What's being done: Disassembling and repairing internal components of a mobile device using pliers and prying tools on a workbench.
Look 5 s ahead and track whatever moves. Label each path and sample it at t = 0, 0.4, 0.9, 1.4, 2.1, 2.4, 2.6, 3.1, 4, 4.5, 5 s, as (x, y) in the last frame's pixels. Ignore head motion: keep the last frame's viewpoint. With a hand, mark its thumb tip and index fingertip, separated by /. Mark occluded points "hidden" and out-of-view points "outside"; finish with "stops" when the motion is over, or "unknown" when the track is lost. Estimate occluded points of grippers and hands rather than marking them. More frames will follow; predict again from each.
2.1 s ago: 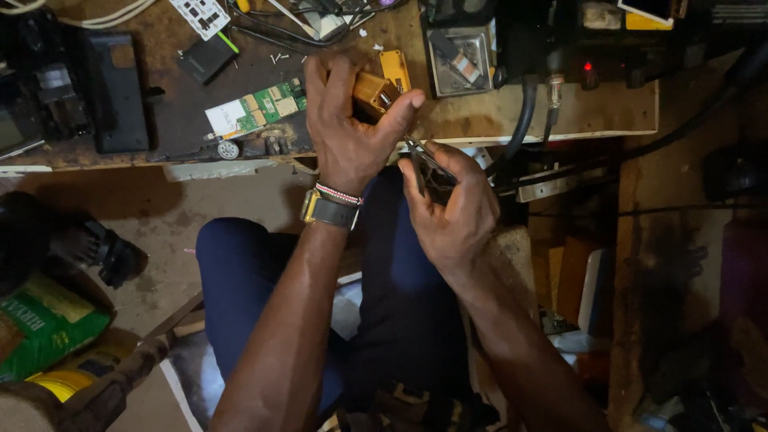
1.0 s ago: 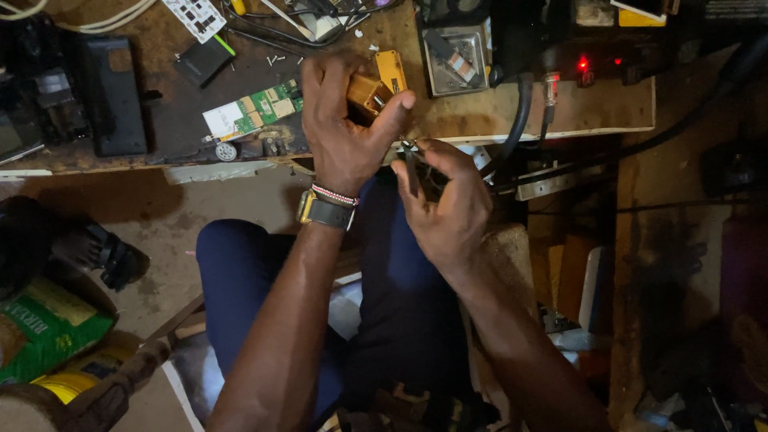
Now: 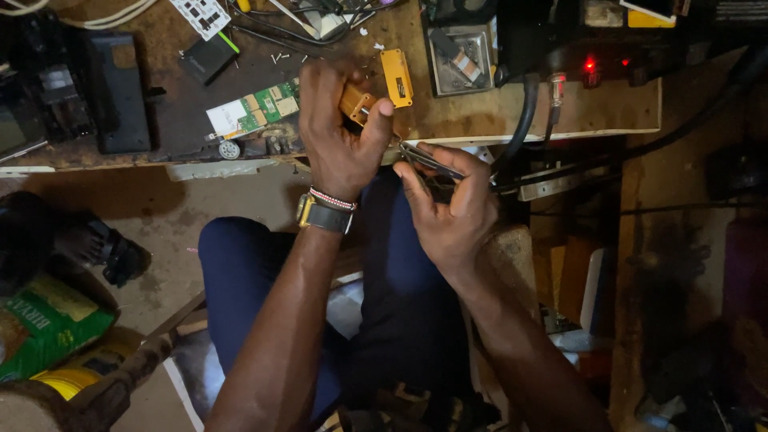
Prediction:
silver nail clipper: (430, 163) (426, 167) (418, 169) (423, 170) (419, 178) (420, 182) (418, 181) (436, 167) (427, 166) (427, 165) (434, 162)
left hand: (384, 104)/(364, 85) (391, 112)/(368, 94) (392, 114)/(369, 94) (387, 117)/(365, 93) (401, 121)/(373, 87) (404, 120)/(375, 88) (403, 119)/(376, 88) (373, 99)/(356, 82) (387, 105)/(357, 88) (388, 104)/(357, 88) (379, 111)/(362, 89)
right hand: (400, 169)/(443, 154) (399, 173)/(436, 159) (399, 174)/(427, 161) (396, 179)/(437, 165) (399, 178)/(422, 171) (400, 176)/(418, 175) (400, 173)/(414, 180) (406, 181)/(444, 159) (392, 180)/(443, 162) (395, 176)/(439, 161) (398, 173)/(440, 154)

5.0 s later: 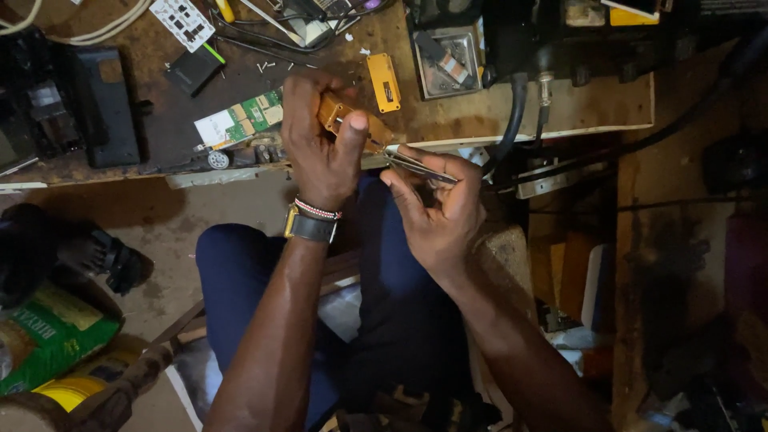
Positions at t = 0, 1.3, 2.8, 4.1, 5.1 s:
yellow-orange metal device housing: (352, 121) (360, 137) (357, 147) stops
silver nail clipper: (420, 167) (442, 163) (429, 179) (420, 184) (437, 174)
left hand: (358, 119)/(345, 95) (380, 157)/(332, 128) (371, 177)/(332, 144) (365, 170)/(336, 140) (366, 166)/(335, 134)
right hand: (385, 179)/(425, 158) (415, 180)/(460, 156) (396, 179)/(436, 169) (396, 181)/(418, 175) (400, 183)/(441, 163)

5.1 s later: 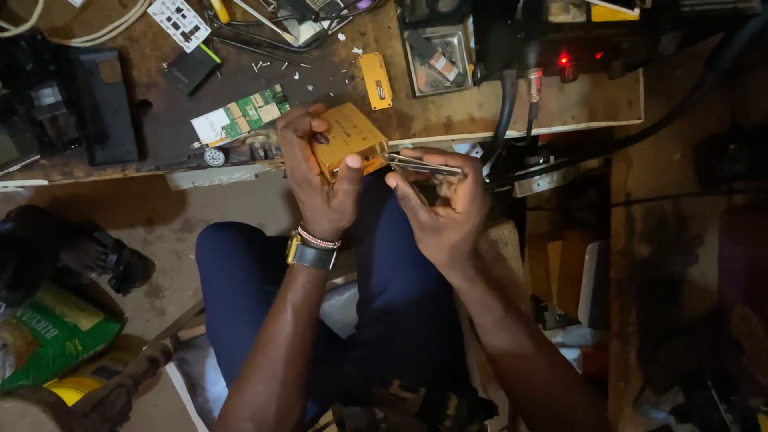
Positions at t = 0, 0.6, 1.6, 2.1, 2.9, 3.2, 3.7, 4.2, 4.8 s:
silver nail clipper: (424, 167) (421, 168) (415, 176) (420, 165) (420, 169) (417, 172) (404, 179) (426, 171) (426, 166)
right hand: (388, 176)/(427, 156) (387, 172)/(425, 157) (391, 179)/(410, 160) (395, 178)/(438, 152) (393, 175)/(431, 161) (388, 171)/(421, 159) (393, 179)/(407, 179) (395, 179)/(432, 157) (398, 175)/(438, 154)

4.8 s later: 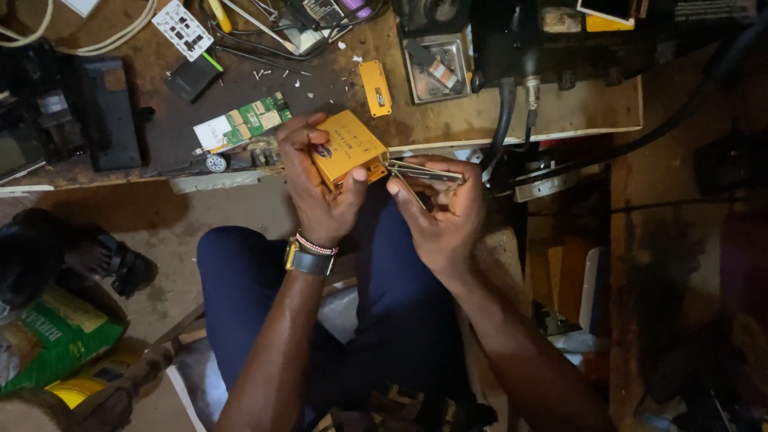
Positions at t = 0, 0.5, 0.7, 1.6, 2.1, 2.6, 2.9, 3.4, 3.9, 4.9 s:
silver nail clipper: (422, 173) (422, 175) (422, 176) (402, 188) (425, 170) (425, 171) (424, 173) (426, 173) (425, 171) (428, 180)
left hand: (361, 170)/(323, 140) (361, 173)/(323, 141) (363, 172)/(324, 141) (356, 162)/(325, 139) (362, 169)/(322, 143) (361, 172)/(324, 143) (366, 175)/(325, 145) (361, 173)/(322, 145) (362, 173)/(323, 145) (347, 160)/(317, 136)
right hand: (394, 181)/(434, 161) (394, 181)/(433, 167) (392, 181)/(428, 168) (385, 186)/(393, 177) (400, 182)/(441, 161) (400, 182)/(442, 165) (400, 178)/(434, 171) stops

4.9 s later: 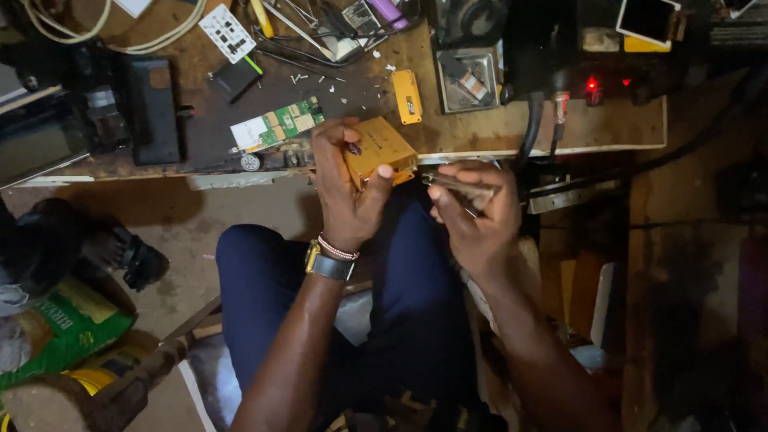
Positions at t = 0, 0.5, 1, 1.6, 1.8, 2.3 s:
yellow-orange metal device housing: (378, 152) (384, 149) (394, 150) stops
silver nail clipper: (458, 187) (460, 158) (465, 158) (461, 179) (461, 177) (460, 184)
left hand: (383, 165)/(354, 141) (402, 165)/(370, 127) (417, 180)/(384, 89) (403, 174)/(388, 98) (407, 177)/(387, 100) (408, 178)/(388, 103)
right hand: (432, 187)/(462, 176) (438, 179)/(471, 146) (440, 175)/(494, 134) (440, 199)/(482, 179) (439, 197)/(480, 178) (438, 201)/(476, 185)

